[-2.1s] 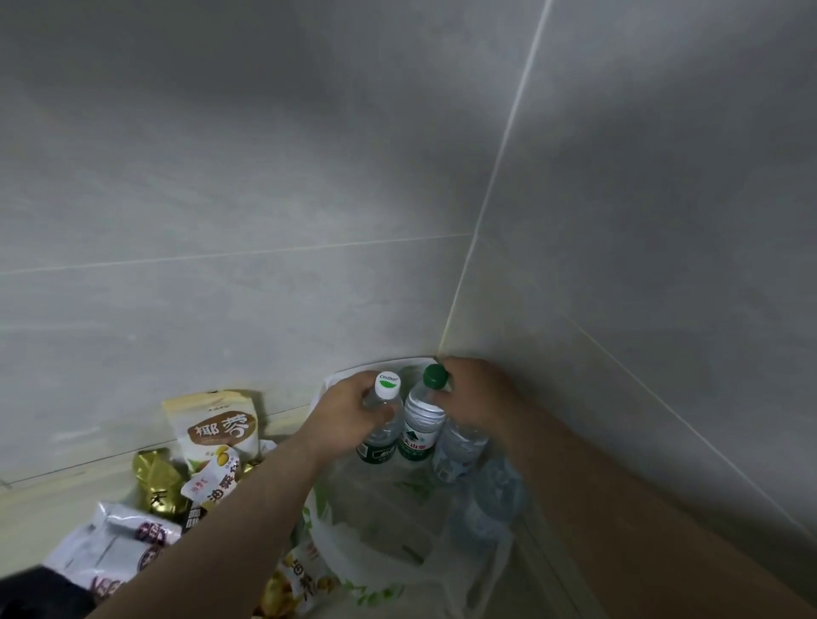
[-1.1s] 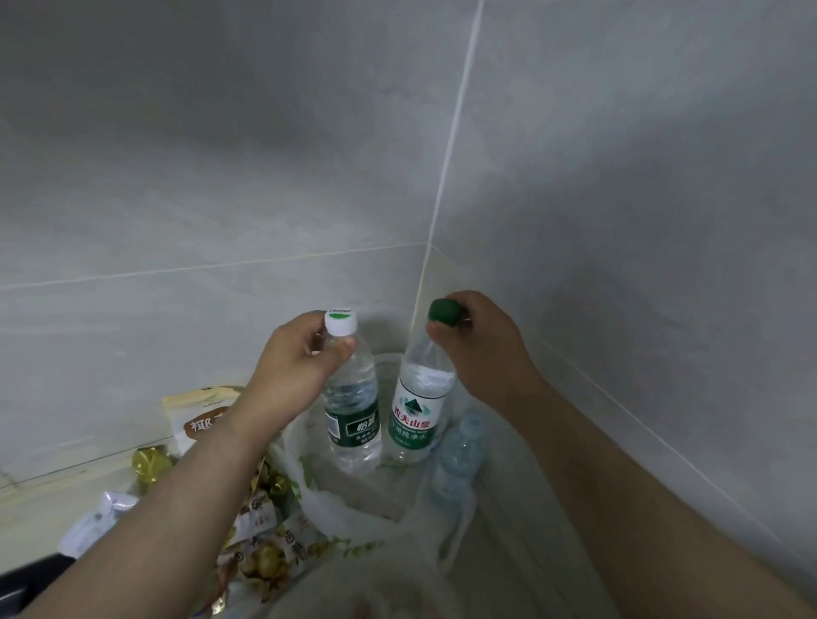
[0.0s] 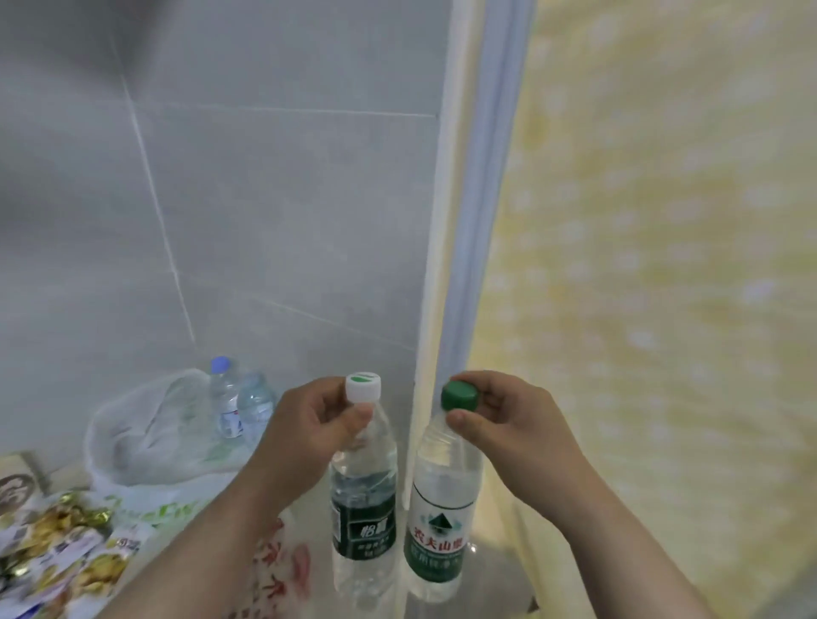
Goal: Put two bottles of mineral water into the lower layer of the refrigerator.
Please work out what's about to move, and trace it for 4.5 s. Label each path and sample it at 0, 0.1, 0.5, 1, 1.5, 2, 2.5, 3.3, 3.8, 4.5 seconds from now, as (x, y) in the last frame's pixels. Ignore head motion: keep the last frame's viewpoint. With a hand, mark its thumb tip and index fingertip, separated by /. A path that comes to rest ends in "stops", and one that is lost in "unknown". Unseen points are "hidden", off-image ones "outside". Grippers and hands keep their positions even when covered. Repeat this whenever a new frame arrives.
white-capped water bottle with dark green label: (364, 498) (417, 526) outside outside outside hidden hidden hidden hidden hidden
green-capped water bottle with white and green label: (443, 498) (501, 535) outside outside outside hidden hidden hidden hidden hidden
left hand: (369, 409)/(375, 396) (423, 431)/(433, 420) (774, 584)/(736, 543) outside outside unknown
right hand: (445, 418)/(447, 394) (503, 446)/(509, 419) outside outside unknown

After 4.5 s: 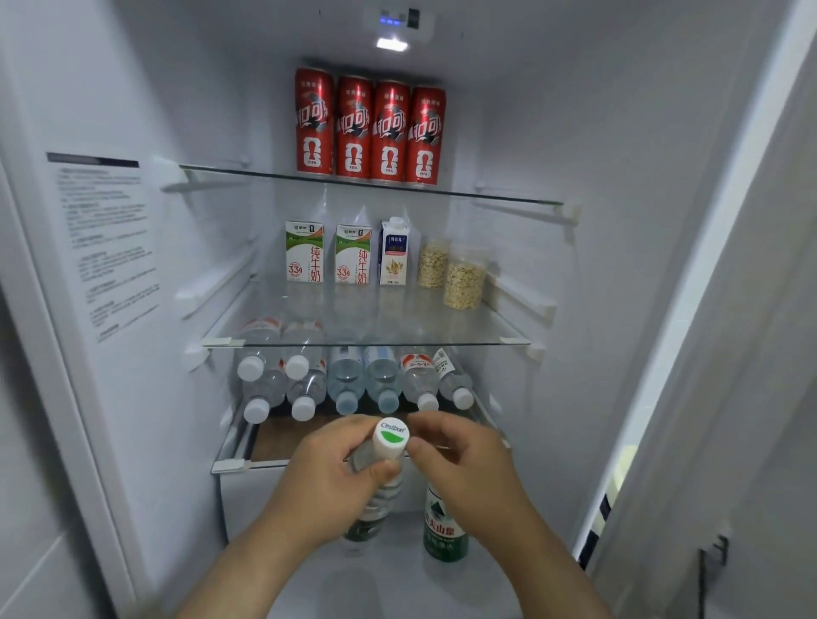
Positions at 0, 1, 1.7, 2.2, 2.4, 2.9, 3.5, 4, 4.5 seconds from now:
white-capped water bottle with dark green label: (377, 489) (390, 474) (401, 428) (401, 402) (388, 388) (358, 359) (342, 345) stops
green-capped water bottle with white and green label: (446, 521) (446, 521) (446, 521) (446, 521) (446, 521) (446, 521) (446, 521) (446, 521) (436, 504)
left hand: (399, 463)/(407, 425) (406, 543)/(399, 445) (395, 469)/(382, 378) (341, 462)/(322, 463) (343, 458)/(316, 460) (343, 460)/(325, 461) (346, 454)/(331, 449) (345, 454)/(332, 447) (343, 456)/(329, 456)
right hand: (405, 440)/(399, 412) (418, 430)/(420, 436) (406, 434)/(418, 392) (420, 430)/(437, 388) (394, 413)/(412, 378) (353, 377)/(367, 348) (325, 371)/(336, 328) (332, 382)/(334, 338) (435, 421)/(427, 406)

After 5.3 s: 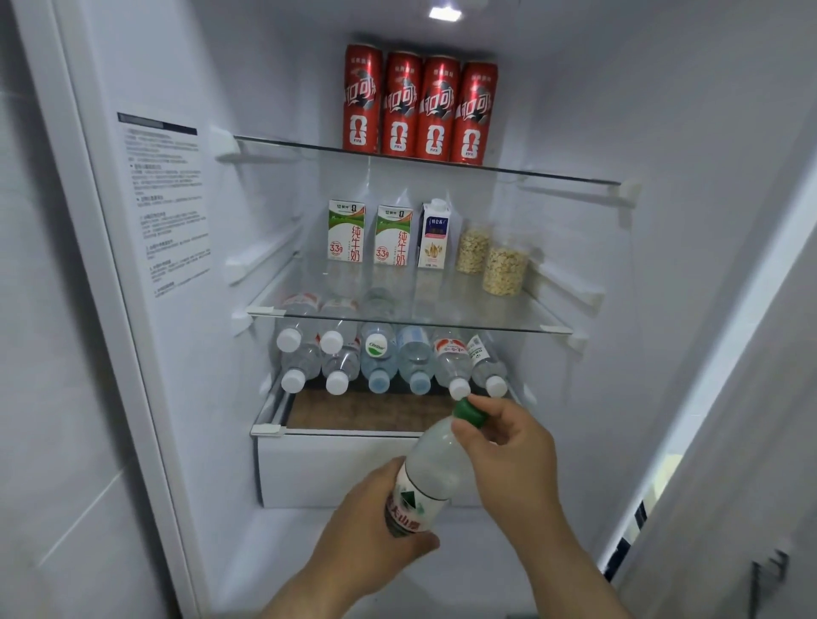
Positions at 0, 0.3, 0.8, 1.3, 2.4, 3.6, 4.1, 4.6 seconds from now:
green-capped water bottle with white and green label: (430, 472) (443, 474) (488, 483) (460, 434) (423, 334) (411, 325) stops
left hand: (448, 543)/(431, 467) (430, 526)/(421, 454) (408, 470)/(413, 412) (407, 423)/(430, 381) (387, 432)/(383, 422) stops
right hand: (453, 423)/(466, 396) (448, 423)/(458, 392) (476, 470)/(479, 433) (447, 468)/(448, 411) (422, 356)/(439, 334) (409, 355)/(414, 329) (411, 353)/(413, 327) (414, 352)/(424, 321)

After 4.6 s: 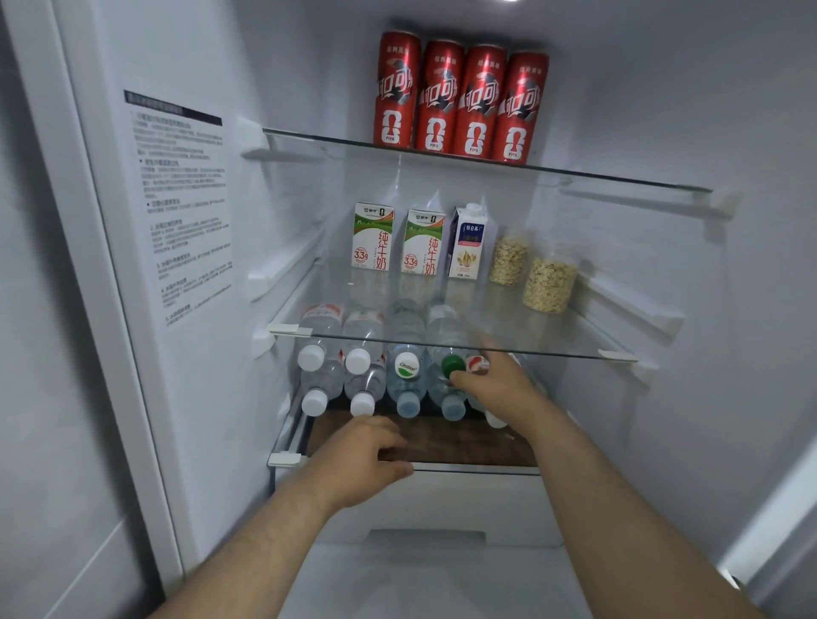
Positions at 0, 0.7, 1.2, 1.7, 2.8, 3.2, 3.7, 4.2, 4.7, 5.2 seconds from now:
left hand: (418, 462)/(414, 446) (441, 461)/(433, 434) (490, 564)/(488, 511) outside unknown
right hand: (449, 375)/(460, 339) (509, 486)/(519, 438) outside/(595, 557) outside unknown

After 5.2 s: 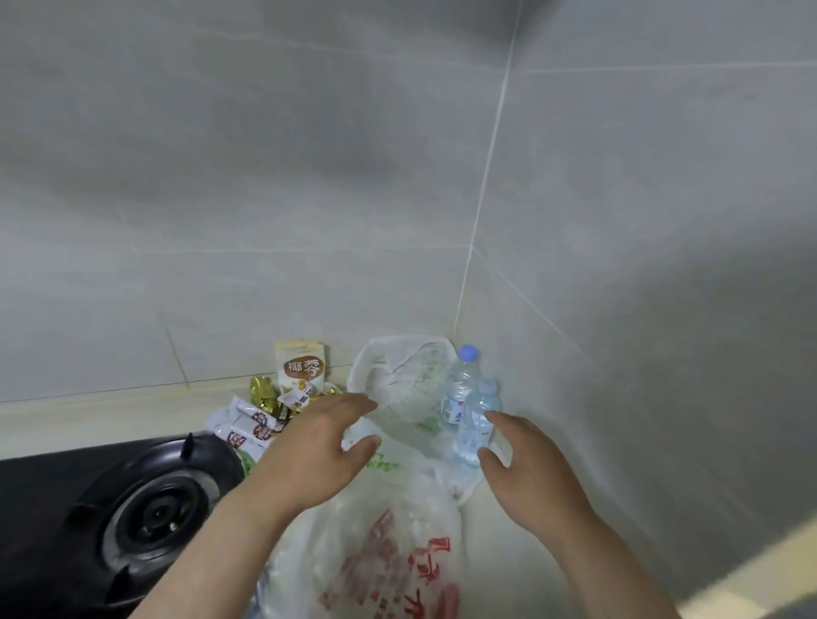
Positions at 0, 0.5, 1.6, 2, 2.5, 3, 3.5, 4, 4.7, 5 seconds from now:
clear water bottle with blue cap and mountain label: (460, 388) (460, 388) (451, 384) (439, 377) (453, 402) (509, 469) outside hidden hidden hidden
pale blue water bottle with light blue cap: (477, 424) (477, 424) (477, 413) (487, 408) (514, 428) (613, 525) outside hidden hidden hidden
left hand: (380, 434)/(376, 398) (423, 381)/(424, 356) (461, 376)/(459, 365) (452, 359)/(452, 345) (476, 369)/(477, 348) (539, 447)/(544, 424) outside unknown
right hand: (481, 448)/(482, 410) (486, 414)/(498, 384) (466, 407)/(483, 388) (481, 398)/(493, 375) (521, 412)/(540, 380) (613, 501)/(641, 460) outside unknown

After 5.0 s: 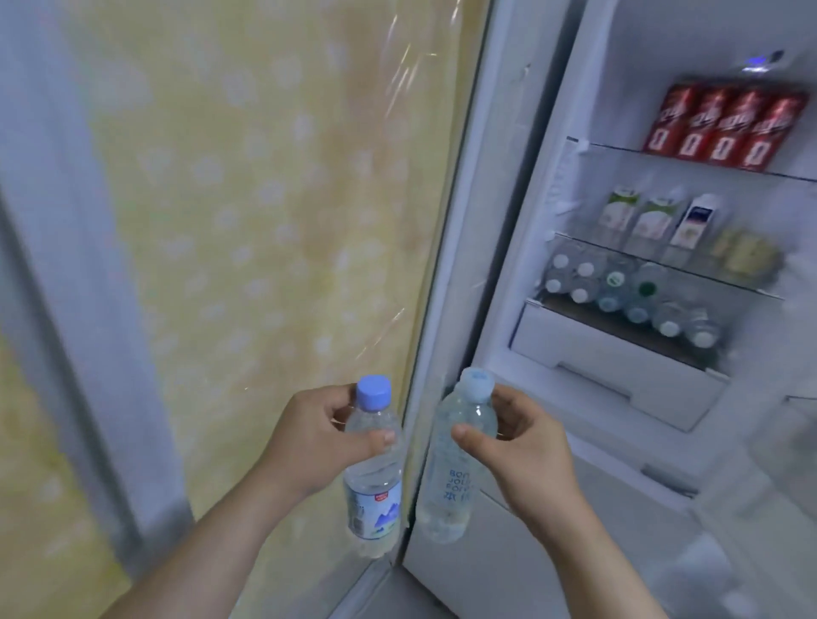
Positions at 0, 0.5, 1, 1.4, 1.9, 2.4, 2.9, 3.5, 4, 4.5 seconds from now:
clear water bottle with blue cap and mountain label: (374, 470) (521, 425) (596, 380) (613, 356) (609, 325) (613, 326) (614, 328) (631, 318) (649, 326) (683, 335)
pale blue water bottle with light blue cap: (456, 459) (601, 446) (660, 394) (671, 371) (669, 355) (687, 368) (688, 367) (713, 315) stops
left hand: (394, 441)/(383, 416) (543, 405)/(531, 389) (608, 365)/(605, 350) (626, 343)/(623, 332) (622, 317)/(622, 306) (625, 322)/(623, 311) (626, 323)/(628, 312) (644, 332)/(660, 303) (671, 342)/(680, 309) (650, 367)/(678, 332)
right hand: (454, 436)/(466, 399) (596, 434)/(616, 405) (644, 389)/(666, 366) (659, 367)/(681, 348) (667, 349)/(687, 340) (695, 361)/(709, 352) (691, 361)/(711, 350) (642, 300)/(654, 296) (669, 309)/(670, 315) (728, 320)/(731, 317)

